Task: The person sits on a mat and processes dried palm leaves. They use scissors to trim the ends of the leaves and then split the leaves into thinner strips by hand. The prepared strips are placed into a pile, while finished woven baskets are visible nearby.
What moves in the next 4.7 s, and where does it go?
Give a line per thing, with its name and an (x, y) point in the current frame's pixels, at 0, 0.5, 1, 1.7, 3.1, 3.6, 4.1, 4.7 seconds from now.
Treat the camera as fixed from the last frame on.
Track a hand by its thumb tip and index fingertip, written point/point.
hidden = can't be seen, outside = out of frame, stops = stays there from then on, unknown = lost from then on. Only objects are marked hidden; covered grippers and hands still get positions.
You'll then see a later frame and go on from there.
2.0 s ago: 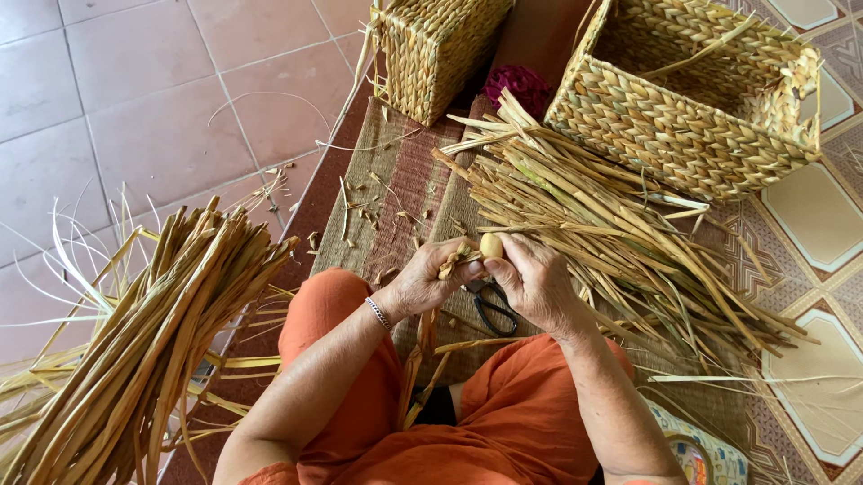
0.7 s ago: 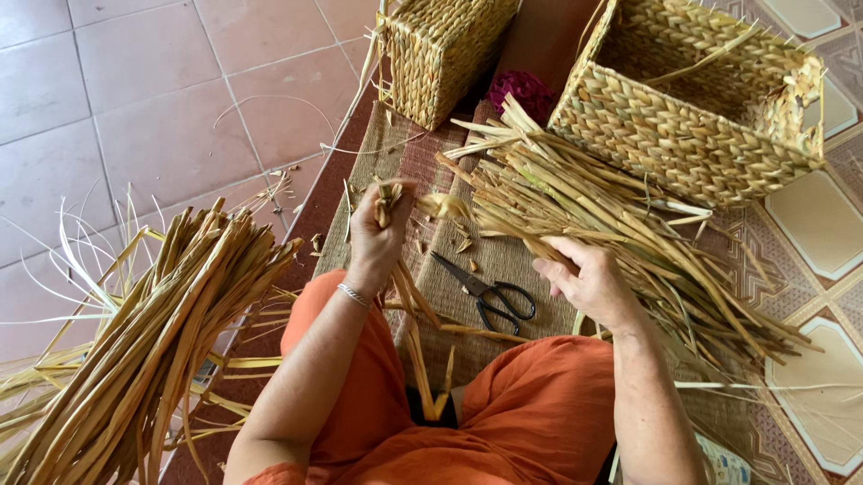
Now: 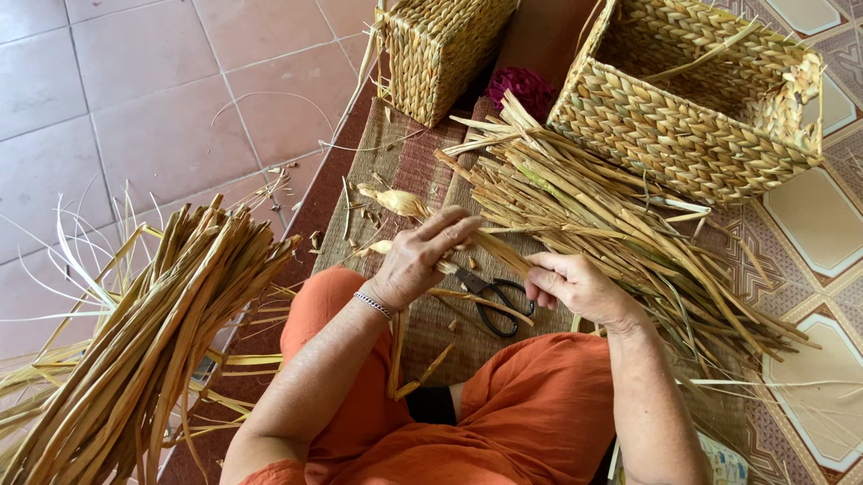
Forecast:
single long dried leaf: (506, 253) (507, 253) (499, 243) (502, 261) (494, 258) (517, 236) (504, 254) (504, 278)
small bunch of dried leaves: (399, 323) (405, 331) (409, 320) (399, 333) (434, 330) (400, 308) (401, 329) (400, 330)
left hand: (454, 249)/(478, 221) (471, 259)/(471, 249) (465, 247)/(468, 224) (465, 263)/(475, 240) (484, 268)/(481, 263) (435, 213)/(437, 189) (458, 256)/(478, 226) (457, 257)/(469, 237)
right hand: (530, 276)/(515, 270) (536, 254)/(527, 252) (524, 258)/(514, 245) (528, 281)/(522, 282) (492, 260)/(494, 262) (544, 260)/(540, 244) (537, 267)/(518, 262) (525, 293)/(509, 300)

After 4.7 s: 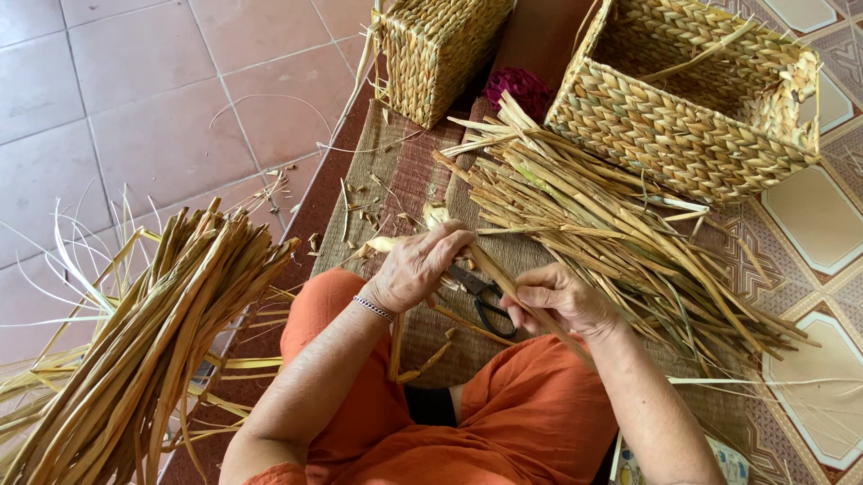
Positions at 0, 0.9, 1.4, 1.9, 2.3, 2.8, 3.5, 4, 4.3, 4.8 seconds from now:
single long dried leaf: (502, 279) (495, 266) (504, 263) (497, 258) (497, 263) (509, 243) (503, 253) stops
small bunch of dried leaves: (398, 331) (400, 329) (424, 329) (424, 332) (419, 338) (407, 307) (402, 340) (400, 333) (419, 326) (405, 333)
left hand: (455, 258)/(467, 238) (463, 263)/(474, 247) (486, 272)/(487, 269) (489, 276)/(499, 243) (489, 274)/(489, 260) (443, 221)/(444, 208) (473, 249)/(481, 225) (461, 253)/(470, 229) (475, 258)/(474, 259) (470, 253)/(474, 237)
right hand: (523, 294)/(507, 301) (520, 283)/(505, 291) (523, 259)/(521, 260) (496, 277)/(505, 246) (500, 271)/(502, 269) (533, 263)/(533, 251) (530, 273)/(523, 257) (534, 278)/(532, 274) (543, 248)/(544, 248) (532, 259)/(532, 253)

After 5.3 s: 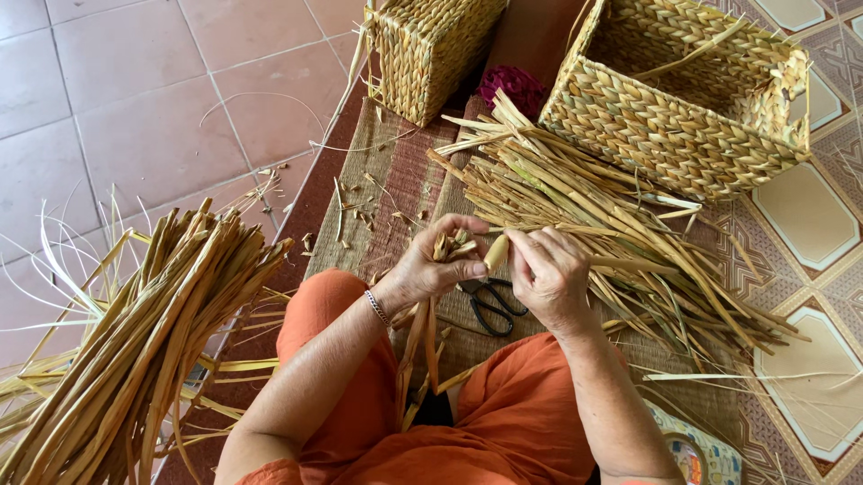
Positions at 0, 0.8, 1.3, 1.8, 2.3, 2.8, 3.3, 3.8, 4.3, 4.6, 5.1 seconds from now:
single long dried leaf: (496, 251) (488, 259) (528, 207) (539, 220) (494, 242) (472, 217) (464, 251) (453, 234) (434, 280) (404, 282) (387, 282)
small bunch of dried leaves: (423, 327) (399, 348) (414, 315) (435, 304) (415, 274) (389, 257) (383, 244) (394, 263) (386, 263) (352, 234) (376, 224)
left hand: (482, 268)/(483, 234) (476, 276)/(480, 257) (436, 213)/(447, 216) (435, 198)/(462, 210) (393, 157)/(419, 161) (340, 153)/(346, 137) (320, 152)/(323, 147) (385, 162)/(394, 164) (358, 153)/(361, 164) (310, 145)/(313, 152) (296, 137)/(301, 146)
right hand: (519, 240)/(512, 227) (499, 262)/(493, 256) (567, 212)/(556, 211) (597, 240)/(579, 231) (610, 306)/(599, 290) (622, 282)/(628, 279) (611, 329)/(612, 354) (458, 265)/(472, 225) (379, 190)/(381, 213) (351, 219)/(349, 240) (375, 282)/(373, 309)

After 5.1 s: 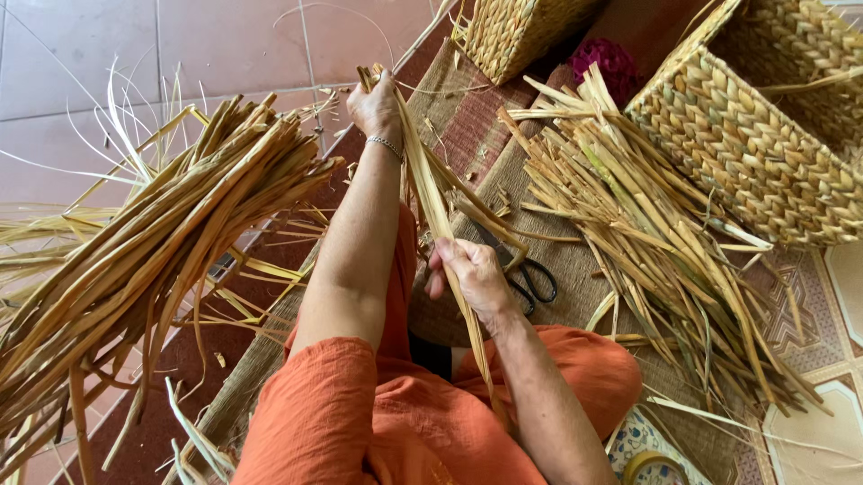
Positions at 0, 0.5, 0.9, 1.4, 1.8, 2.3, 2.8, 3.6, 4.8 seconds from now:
black scissors: (510, 260) (510, 260) (510, 260) (510, 260) (523, 257) (528, 273) (597, 327) (592, 218) (609, 265)
single long dried leaf: (445, 242) (449, 248) (455, 249) (493, 262) (458, 250) (475, 274) (481, 275) (494, 289) (479, 274)
small bunch of dried leaves: (442, 182) (442, 180) (445, 175) (406, 163) (413, 170) (445, 198) (462, 206) (496, 228) (433, 173)
left hand: (387, 70)/(390, 81) (391, 69)/(392, 78) (389, 67)/(389, 77) (358, 48)/(363, 60) (418, 62)/(425, 63) (463, 104)/(461, 108) (481, 116)/(488, 113) (537, 170)/(544, 168) (399, 50)/(398, 39)
right hand: (441, 240)/(431, 266) (466, 303)/(455, 326) (488, 337)/(474, 355) (530, 336)/(522, 350) (531, 289)/(531, 288) (532, 304)/(543, 277) (593, 349)/(599, 322) (564, 259)/(577, 214) (579, 278)/(596, 282)

